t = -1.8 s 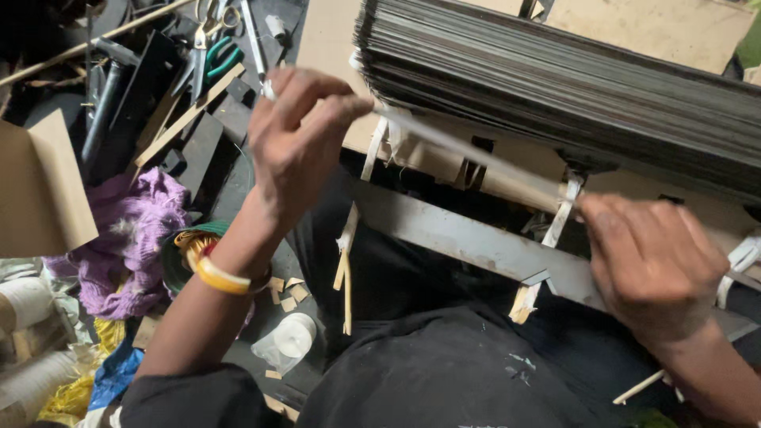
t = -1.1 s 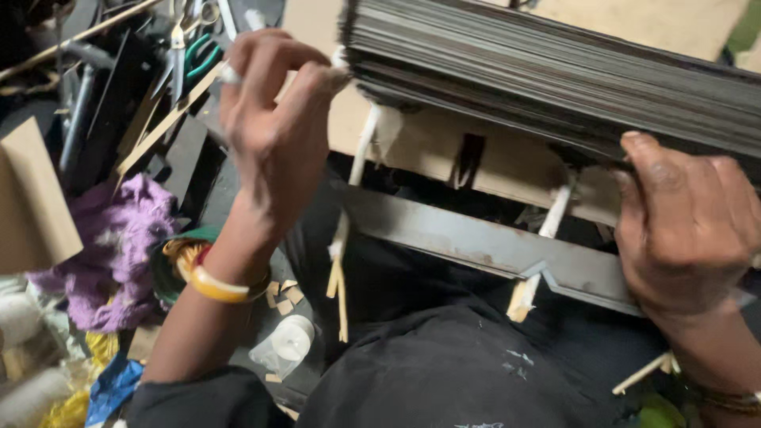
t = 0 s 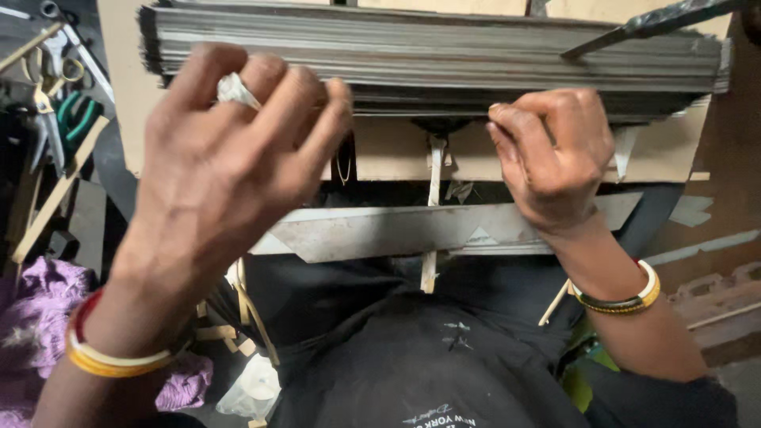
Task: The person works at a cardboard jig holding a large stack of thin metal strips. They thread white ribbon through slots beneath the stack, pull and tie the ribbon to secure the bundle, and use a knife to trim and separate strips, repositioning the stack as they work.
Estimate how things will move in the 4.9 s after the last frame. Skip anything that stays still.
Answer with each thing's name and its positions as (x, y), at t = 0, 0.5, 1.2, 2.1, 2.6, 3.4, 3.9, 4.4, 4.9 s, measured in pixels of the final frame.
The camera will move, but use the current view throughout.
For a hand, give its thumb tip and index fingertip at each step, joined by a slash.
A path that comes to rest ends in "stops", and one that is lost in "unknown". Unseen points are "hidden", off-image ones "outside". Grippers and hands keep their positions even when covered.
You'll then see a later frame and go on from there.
knife with black taped handle: (660, 21) (660, 21) (612, 177) (586, 33) (597, 29) stops
thin gray metal strip: (416, 115) (436, 116) (434, 119) (435, 119) (418, 122) (425, 119) hidden hidden hidden
rust-spotted metal strip: (434, 228) (434, 228) (434, 228) (434, 228) (434, 228) (434, 228) (441, 215) (442, 213) (451, 212)
left hand: (315, 98)/(332, 81) (401, 120)/(408, 106) (397, 120)/(410, 108) (299, 109)/(315, 100) (254, 114)/(261, 122) (269, 113)/(279, 125) (426, 254)/(421, 187) (421, 249)/(422, 194) (428, 252)/(435, 186)
right hand: (492, 119)/(500, 110) (603, 73)/(627, 62) (573, 183)/(571, 175) (604, 89)/(626, 67) (574, 144)/(568, 142) (578, 132)/(566, 135) (486, 233)/(494, 196) (491, 228)/(508, 198) (502, 222)/(515, 193)

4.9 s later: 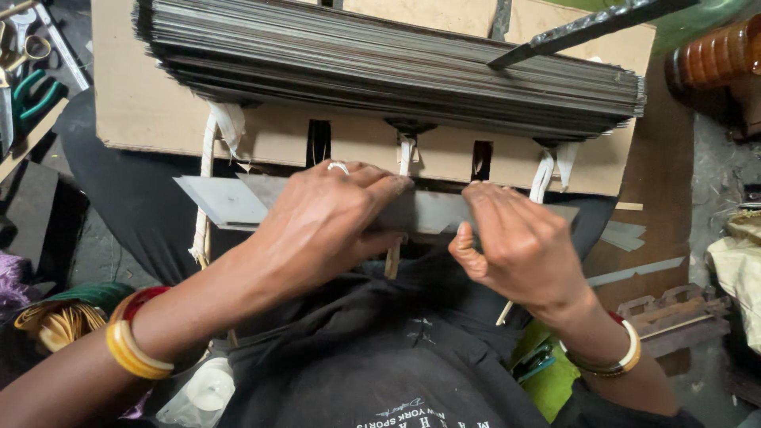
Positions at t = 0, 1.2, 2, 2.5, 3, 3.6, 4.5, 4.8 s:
rust-spotted metal strip: (416, 212) (408, 201) (393, 196) (435, 135) (429, 136) (425, 133) (407, 124) (404, 122)
left hand: (393, 240)/(402, 178) (398, 234)/(397, 178) (356, 197)/(391, 178) (385, 137)/(426, 119) (392, 138)/(431, 117) (400, 127)/(427, 111) (372, 125)/(383, 107) (296, 108)/(306, 105)
right hand: (461, 218)/(473, 191) (438, 225)/(448, 183) (571, 219)/(560, 192) (601, 144)/(602, 151) (605, 144)/(605, 147) (604, 151)/(605, 150) (581, 160)/(572, 145) (554, 154)/(552, 150)

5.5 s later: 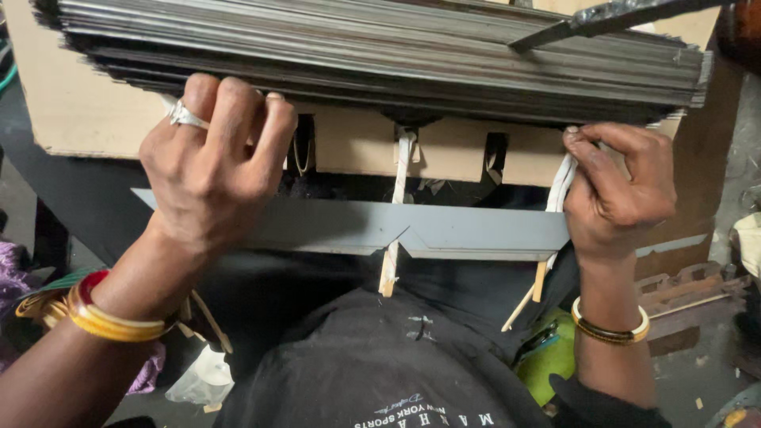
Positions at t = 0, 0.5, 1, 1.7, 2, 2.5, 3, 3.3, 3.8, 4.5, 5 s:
notched gray metal strip: (398, 222) (391, 216) (398, 219) (400, 218) (397, 221) (400, 228) (396, 223) (392, 217) (360, 104) (366, 102) (352, 111)
left hand: (264, 101)/(271, 97) (372, 255)/(365, 193) (377, 250)/(370, 199) (382, 257)/(374, 195) (383, 259)/(367, 195) (385, 265)/(377, 196) (345, 245)/(382, 207) (295, 226)/(325, 183) (132, 124)/(108, 74) (130, 142)/(121, 86) (111, 92)/(100, 75)
right hand: (580, 144)/(568, 139) (418, 240)/(429, 201) (419, 231)/(436, 202) (420, 240)/(433, 206) (417, 242)/(426, 206) (418, 242)/(435, 206) (431, 229)/(444, 218) (460, 210)/(448, 206) (456, 147)/(467, 139) (429, 130)/(435, 115) (420, 125)/(416, 107)

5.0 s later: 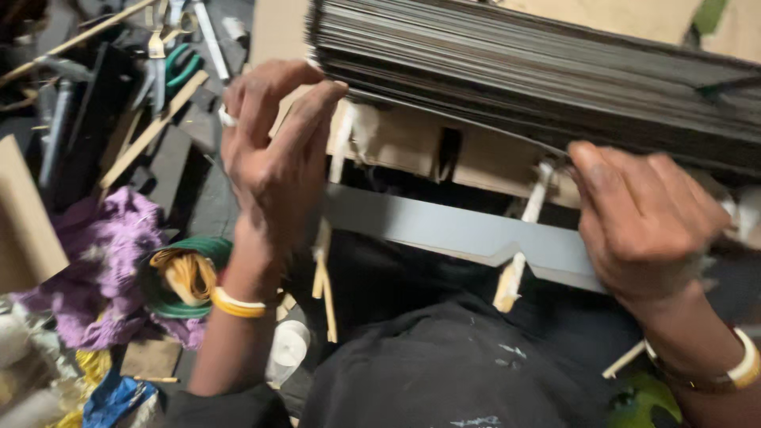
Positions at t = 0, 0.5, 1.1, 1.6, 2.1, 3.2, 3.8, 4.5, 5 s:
knife with black taped handle: (731, 87) (731, 87) (731, 87) outside outside (736, 100) (753, 96) outside outside
notched gray metal strip: (523, 139) (542, 139) (552, 139) (563, 141) (570, 144) (564, 142) (550, 141) hidden hidden
left hand: (321, 102)/(325, 89) (324, 108)/(328, 112) (395, 124)/(412, 116) (514, 140)/(534, 125) (533, 136)/(552, 122) (413, 112)/(426, 107) (370, 117)/(373, 121) (471, 228)/(486, 173) (492, 274)/(519, 222)
right hand: (577, 159)/(581, 142) (636, 159)/(642, 159) (623, 157)/(637, 157) outside outside outside (696, 189)/(688, 187) (570, 275)/(596, 224) (548, 279)/(582, 241)

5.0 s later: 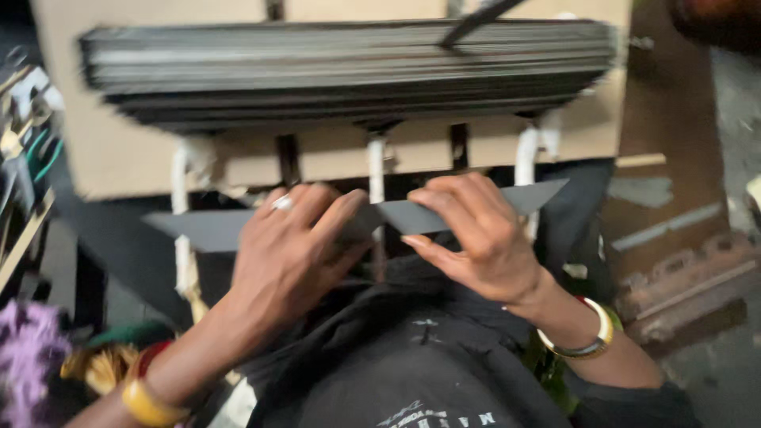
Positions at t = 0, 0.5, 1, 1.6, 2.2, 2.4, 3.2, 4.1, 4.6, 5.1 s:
knife with black taped handle: (482, 18) (482, 18) (482, 18) (482, 18) (482, 18) (482, 18) (482, 18) (507, 103) (498, 153) hidden
notched gray metal strip: (380, 215) (375, 187) (385, 127) (396, 134) (380, 128) (379, 127) (379, 128) (371, 118) (379, 120) (367, 118)
left hand: (363, 248)/(363, 194) (335, 198)/(366, 172) (352, 140)/(373, 115) (378, 144)/(398, 115) (338, 131)/(338, 125) (339, 130)/(336, 124) (334, 126)/(339, 125) (338, 130)/(338, 112) (342, 136)/(344, 118) (313, 135)/(326, 108)
right hand: (413, 236)/(421, 193) (547, 168)/(517, 156) (593, 110)/(584, 108) (598, 114)/(593, 120) (579, 113)/(573, 125) (574, 113)/(565, 121) (568, 105)/(562, 116) (522, 108)/(531, 87) (477, 150)/(476, 133) (555, 35)/(569, 18)

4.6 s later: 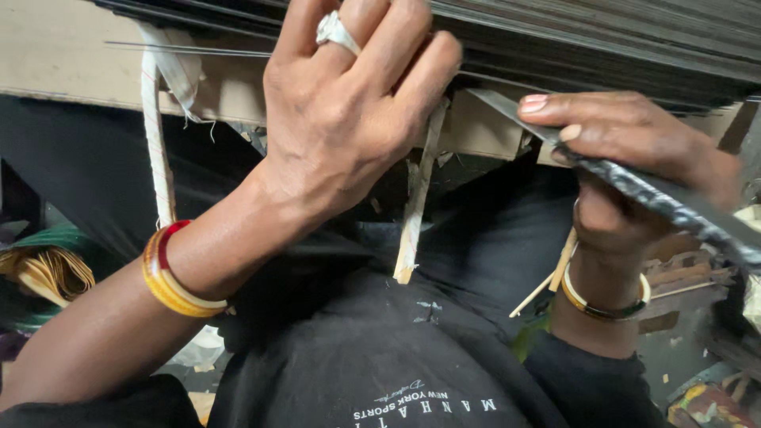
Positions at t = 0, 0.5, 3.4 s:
knife with black taped handle: (630, 181) hidden outside
notched gray metal strip: (458, 74) (440, 68) hidden
left hand: (400, 84)/(414, 61) (358, 71)/(389, 37) (369, 135)/(413, 51)
right hand: (577, 153)/(588, 133) (718, 7)/outside (680, 183)/(714, 183)

